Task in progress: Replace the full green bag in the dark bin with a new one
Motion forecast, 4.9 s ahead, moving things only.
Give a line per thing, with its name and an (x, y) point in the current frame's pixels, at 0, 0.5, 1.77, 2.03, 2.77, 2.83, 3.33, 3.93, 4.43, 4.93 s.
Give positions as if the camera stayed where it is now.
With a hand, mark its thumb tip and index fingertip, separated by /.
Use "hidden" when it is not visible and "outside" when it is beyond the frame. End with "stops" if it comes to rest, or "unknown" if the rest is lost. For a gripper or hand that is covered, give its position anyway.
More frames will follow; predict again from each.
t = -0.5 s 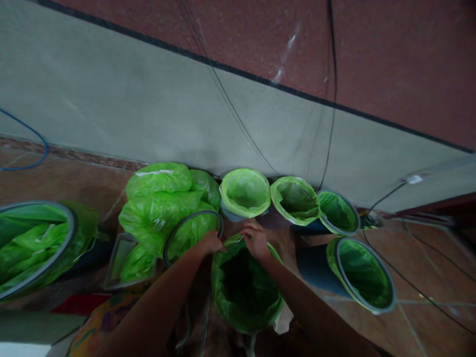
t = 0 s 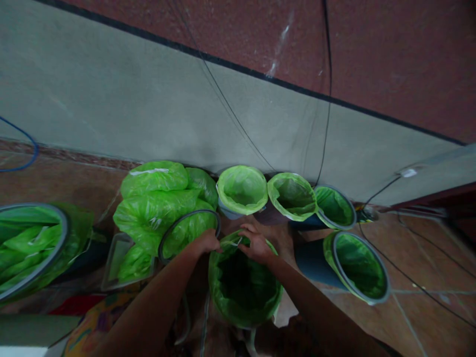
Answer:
gray bin rim ring: (190, 237) (190, 237) (190, 236) (190, 236) (191, 236) (191, 236) (191, 237) (183, 233) (237, 251) (246, 264)
empty green bin liner: (245, 278) (246, 277) (245, 276) (246, 277) (245, 276) (245, 276) (246, 277) (245, 276) (264, 289) (264, 289)
right hand: (241, 246)/(237, 236) (246, 244)/(237, 239) (243, 242)/(236, 231) (241, 240)/(236, 235) (245, 232)/(243, 232) (246, 231)/(244, 230) (250, 234)/(246, 223) (250, 244)/(251, 224) (288, 232)/(296, 209) (283, 247)/(278, 242)

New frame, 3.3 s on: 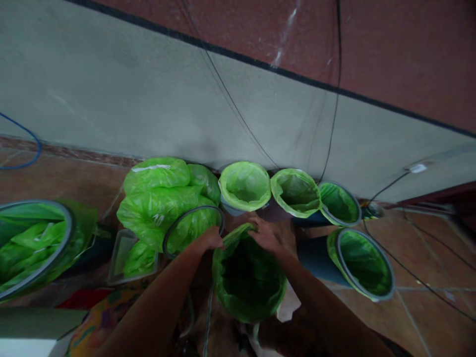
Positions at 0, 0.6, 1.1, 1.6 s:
gray bin rim ring: (193, 233) (186, 229) (248, 252) (251, 262)
empty green bin liner: (249, 273) (248, 272) (268, 285) (268, 285)
left hand: (223, 251)/(221, 242) (210, 248)/(211, 239) (263, 235)/(245, 221) (217, 247)/(218, 255)
right hand: (252, 230)/(249, 220) (253, 241)/(254, 220) (293, 228)/(301, 206) (286, 243)/(281, 239)

